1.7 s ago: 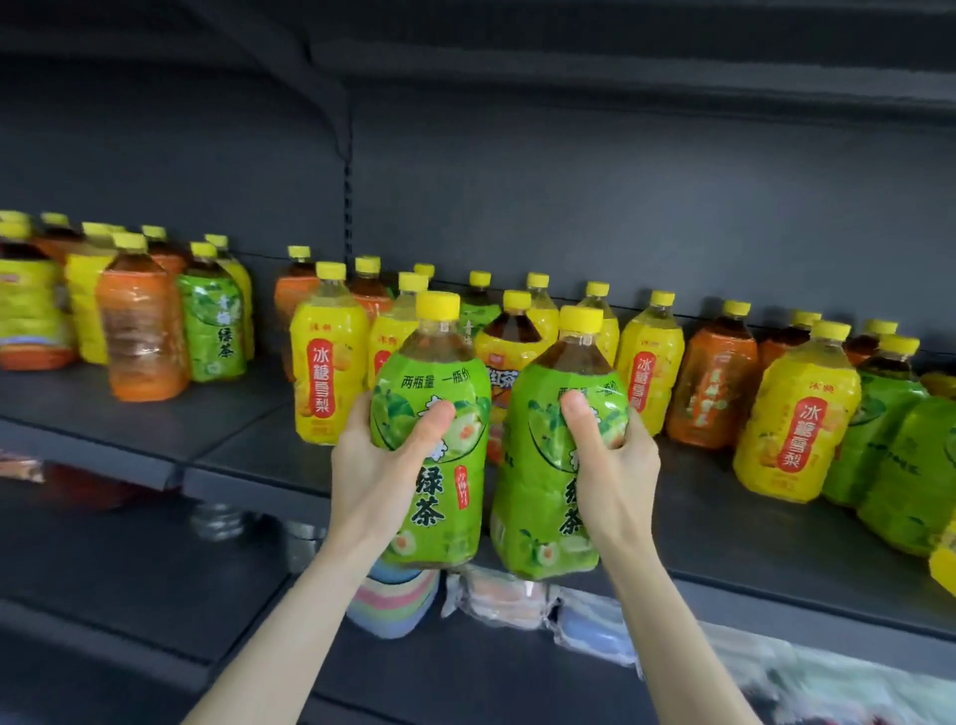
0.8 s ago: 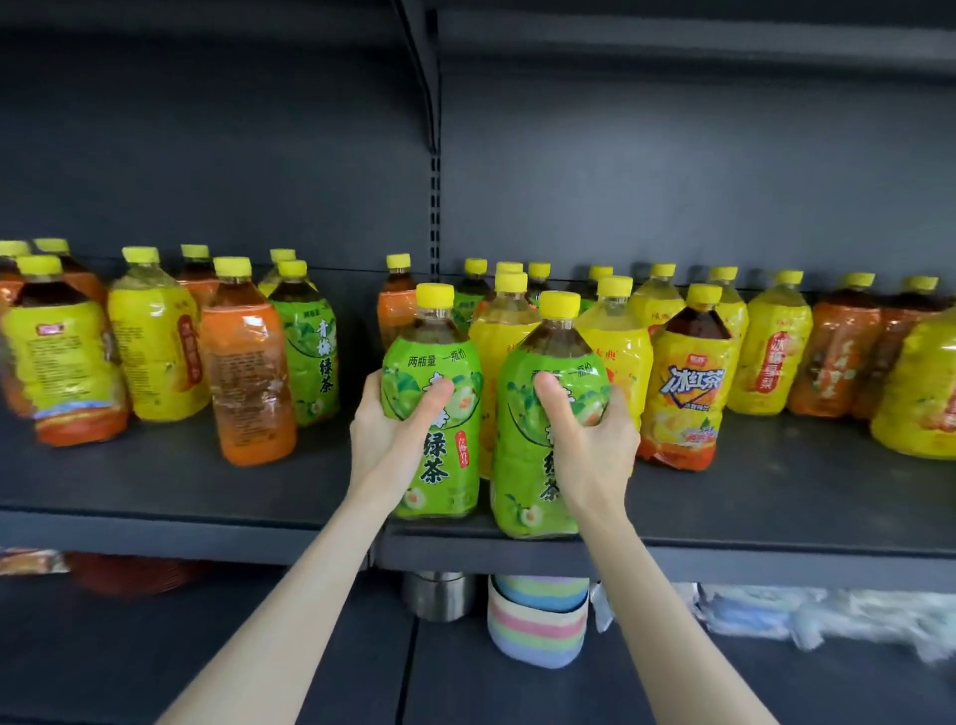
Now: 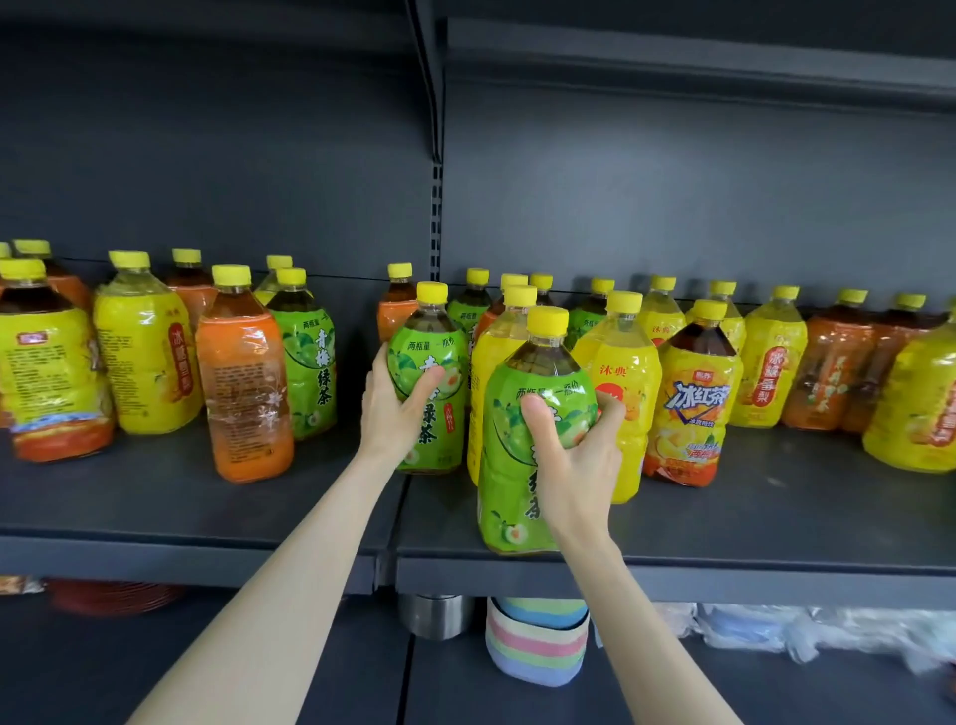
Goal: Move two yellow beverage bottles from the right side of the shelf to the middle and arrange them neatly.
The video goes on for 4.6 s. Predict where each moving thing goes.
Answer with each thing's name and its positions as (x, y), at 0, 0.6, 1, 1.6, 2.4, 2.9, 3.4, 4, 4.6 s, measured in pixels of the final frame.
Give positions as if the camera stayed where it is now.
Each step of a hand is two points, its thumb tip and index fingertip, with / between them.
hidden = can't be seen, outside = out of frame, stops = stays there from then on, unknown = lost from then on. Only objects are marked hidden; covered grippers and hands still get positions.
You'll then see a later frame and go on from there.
green plum tea bottle: (429, 386) (436, 360) stops
green plum tea bottle: (536, 438) (491, 438) (431, 421) (423, 414) (431, 414) (431, 414) (431, 414) (431, 414) hidden
yellow pear drink bottle: (497, 366) (497, 366) (497, 366) (497, 366) (529, 392) (549, 401) (578, 418) (767, 394) (848, 391)
yellow pear drink bottle: (621, 381) (621, 381) (621, 381) (621, 381) (615, 401) (662, 417) (689, 422) (886, 410) outside
left hand: (441, 363)/(395, 339) (401, 382)/(406, 368) (394, 392)/(418, 377) (398, 408)/(378, 381) (567, 365)/(495, 310) (599, 377)/(526, 315) (625, 410)/(554, 376) (806, 391)/(742, 363) (890, 379)/(794, 352)
right hand: (532, 393)/(584, 384) (480, 395)/(537, 401) (418, 386)/(482, 370) (449, 411)/(474, 390) (608, 393)/(651, 347) (669, 415)/(703, 359) (696, 414)/(703, 383) (930, 393)/(884, 375) outside

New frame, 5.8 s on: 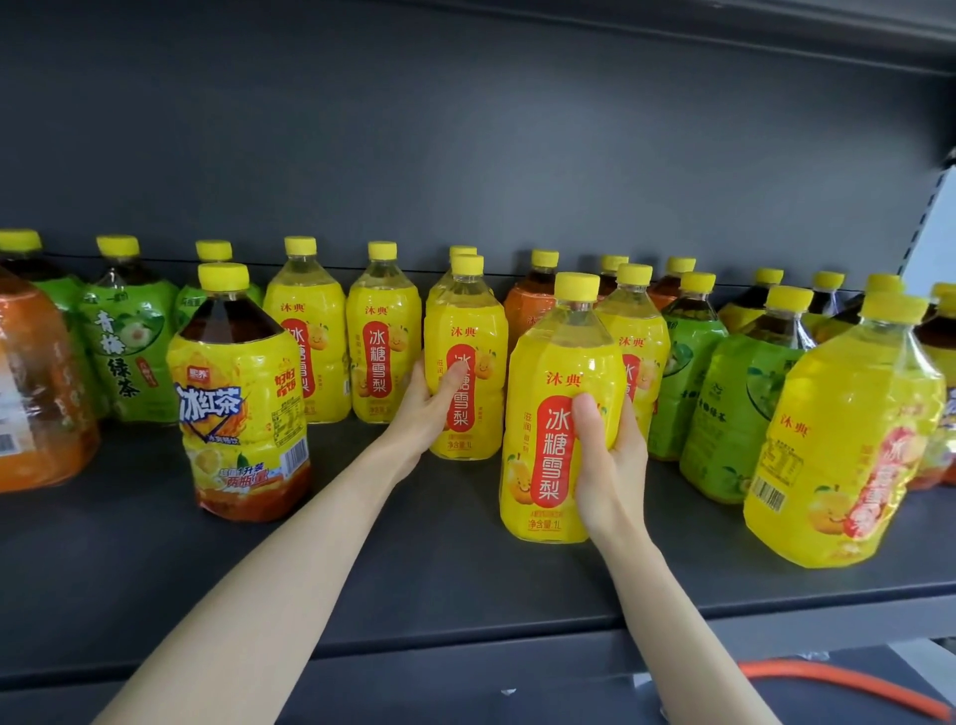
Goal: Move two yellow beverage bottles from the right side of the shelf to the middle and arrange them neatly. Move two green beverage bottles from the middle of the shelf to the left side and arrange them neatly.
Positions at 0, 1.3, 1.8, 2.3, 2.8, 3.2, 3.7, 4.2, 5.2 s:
yellow pear drink bottle: (465, 363) (455, 324) stops
yellow pear drink bottle: (563, 416) (470, 396) (469, 393) (468, 397) (460, 367) stops
yellow pear drink bottle: (633, 359) (633, 359) (633, 359) (633, 359) (633, 359) (633, 359) (633, 359) (625, 377) (535, 493)
yellow pear drink bottle: (844, 438) (844, 438) (844, 438) (844, 438) (844, 438) (844, 438) (849, 439) (827, 436) (684, 453)
left hand: (466, 356)/(438, 340) (416, 358)/(457, 366) (409, 354)/(423, 352) (418, 361)/(452, 370) (550, 408)/(550, 417) (765, 440)/(773, 454) (693, 391)/(635, 366) (661, 373)/(566, 346) (572, 463)/(479, 407)
right hand: (581, 398)/(578, 369) (470, 385)/(484, 350) (471, 382)/(477, 357) (467, 384)/(490, 364) (607, 373)/(601, 370) (914, 428)/(890, 432) (916, 418)/(918, 383) (883, 421)/(861, 401) (786, 427)/(698, 421)

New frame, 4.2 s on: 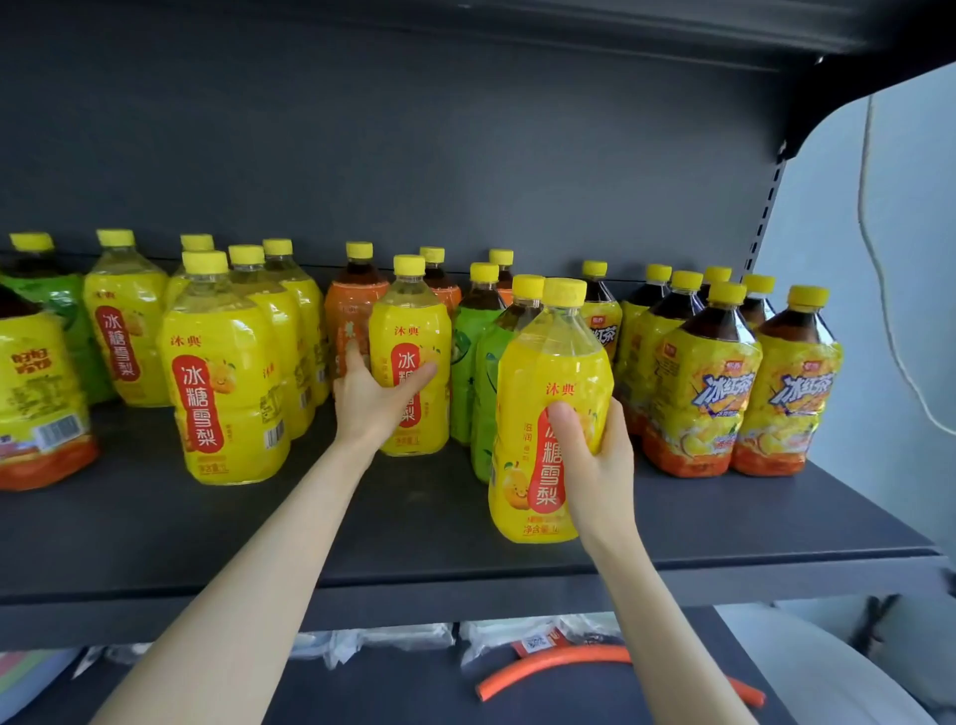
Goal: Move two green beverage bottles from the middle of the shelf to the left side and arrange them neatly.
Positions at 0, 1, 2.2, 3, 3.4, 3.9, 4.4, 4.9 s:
yellow pear drink bottle: (409, 362) (56, 444) (85, 379) (174, 351) (183, 345) (180, 346) (157, 287) (157, 287)
yellow pear drink bottle: (551, 417) (308, 422) (157, 422) (164, 420) (185, 418) (177, 416) (66, 413) (108, 380)
left hand: (434, 358)/(366, 332) (54, 416)/(40, 371) (49, 373)/(80, 336) (152, 347)/(141, 320) (160, 345)/(144, 319) (140, 344)/(141, 326) outside/(15, 326) (30, 350)/(71, 312)
right hand: (551, 399)/(567, 382) (266, 388)/(301, 391) (78, 397)/(157, 394) (77, 397)/(179, 389) (119, 394)/(193, 383) (111, 394)/(187, 381) (5, 393)/(109, 394) (147, 362)/(275, 330)

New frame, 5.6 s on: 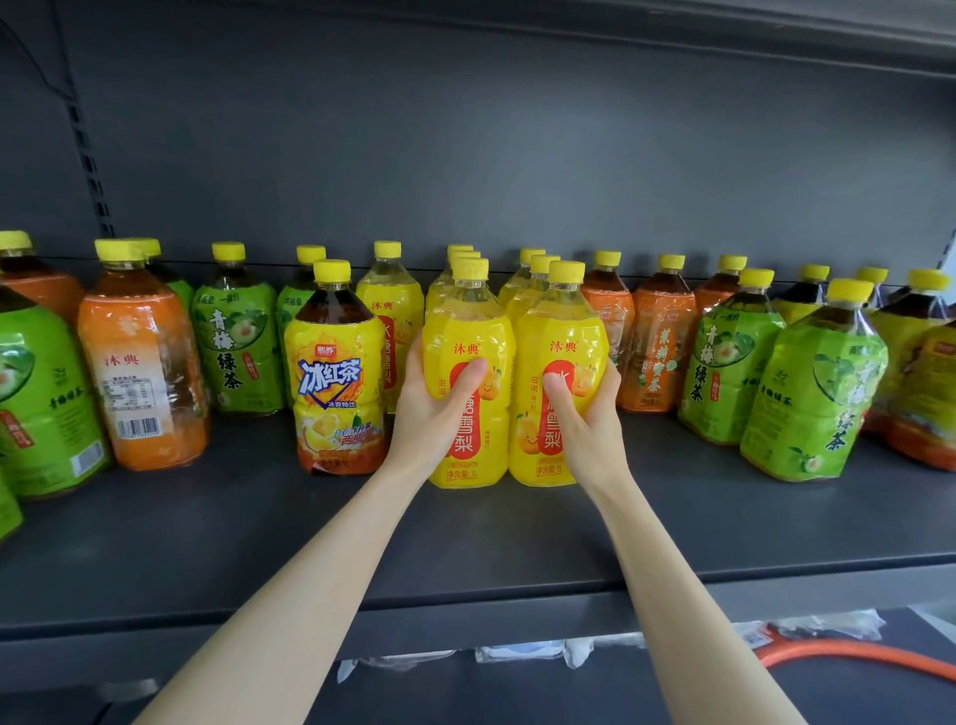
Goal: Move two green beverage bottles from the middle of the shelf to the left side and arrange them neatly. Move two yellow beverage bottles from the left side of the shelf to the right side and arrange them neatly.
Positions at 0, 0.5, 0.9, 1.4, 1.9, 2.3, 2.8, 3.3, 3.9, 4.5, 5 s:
green plum tea bottle: (732, 360) (732, 360) (732, 360) (732, 360) (732, 360) (734, 361) (780, 374) (795, 394) (477, 549) (174, 438) (209, 399)
green plum tea bottle: (816, 386) (816, 386) (816, 386) (816, 386) (816, 386) (837, 385) (866, 386) (889, 390) (630, 495) (322, 428) (315, 419)
left hand: (479, 361)/(440, 324) (483, 363)/(436, 330) (464, 389)/(441, 365) (786, 412)/(792, 424) (782, 360)/(748, 351) (783, 326)/(708, 302) (824, 343)/(749, 323) (835, 357)/(777, 343) (491, 480)/(436, 449) (139, 375)/(122, 351) (195, 372)/(182, 351)
right hand: (548, 374)/(582, 343) (545, 375)/(587, 345) (587, 387)/(599, 380) (889, 392)/(862, 400) (870, 371)/(880, 345) (852, 368)/(825, 348) (882, 374)/(842, 356) (917, 361)/(855, 353) (713, 470)/(591, 403) (294, 383)/(344, 363) (284, 387)/(357, 365)

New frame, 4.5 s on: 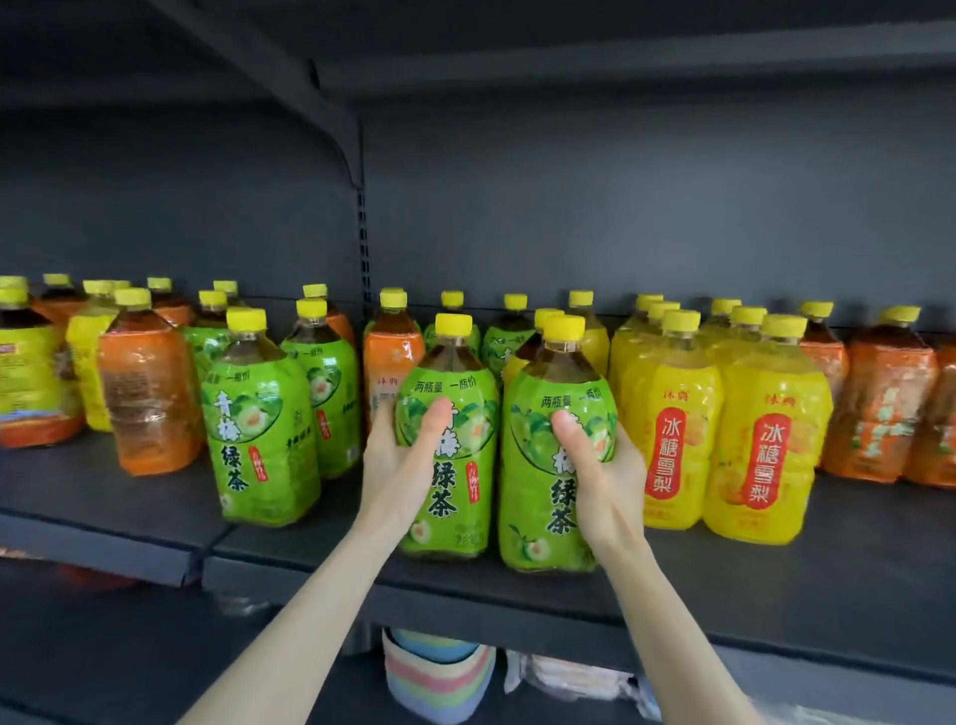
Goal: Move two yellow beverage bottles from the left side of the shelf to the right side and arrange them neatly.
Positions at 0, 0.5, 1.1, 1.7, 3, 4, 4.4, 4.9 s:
green plum tea bottle: (447, 444) (457, 417) (489, 401) (497, 391) (479, 344) stops
green plum tea bottle: (557, 451) (546, 444) (552, 445) (548, 436) (496, 424) (490, 413) (485, 411) (478, 410)
left hand: (450, 396)/(407, 375) (458, 395)/(431, 377) (482, 380)/(462, 360) (495, 371)/(467, 355) (452, 366)/(474, 364) (442, 357)/(476, 357) (452, 359)/(461, 345) (500, 381)/(475, 338)
right hand: (556, 413)/(565, 398) (533, 415)/(571, 401) (536, 416)/(596, 404) (543, 408)/(564, 401) (483, 402)/(510, 398) (476, 406)/(517, 389) (490, 401)/(535, 391) (552, 320)/(609, 292)

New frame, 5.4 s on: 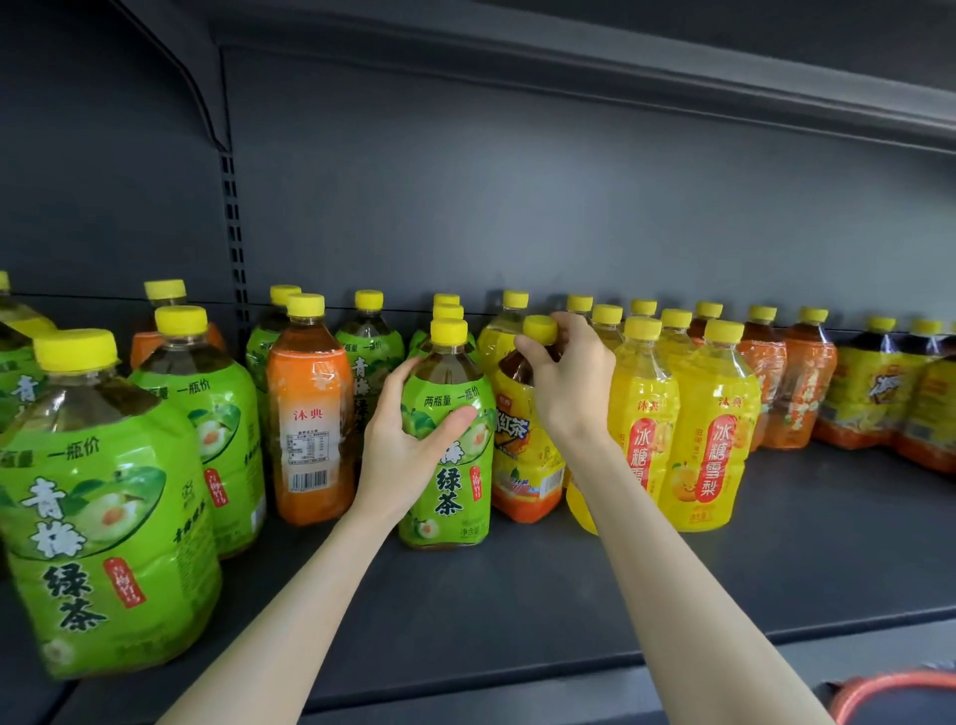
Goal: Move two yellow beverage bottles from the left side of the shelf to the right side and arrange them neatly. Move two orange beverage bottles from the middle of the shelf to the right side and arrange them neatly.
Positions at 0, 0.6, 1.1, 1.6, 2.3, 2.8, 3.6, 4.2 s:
iced black tea bottle with yellow label: (527, 426) (597, 527) (541, 618) hidden hidden hidden hidden hidden
left hand: (471, 408)/(427, 352) (461, 398)/(421, 354) (423, 456)/(426, 424) outside outside outside outside unknown
right hand: (521, 333)/(553, 311) (537, 402)/(598, 352) (507, 492)/(549, 426) outside/(49, 538) outside outside outside unknown

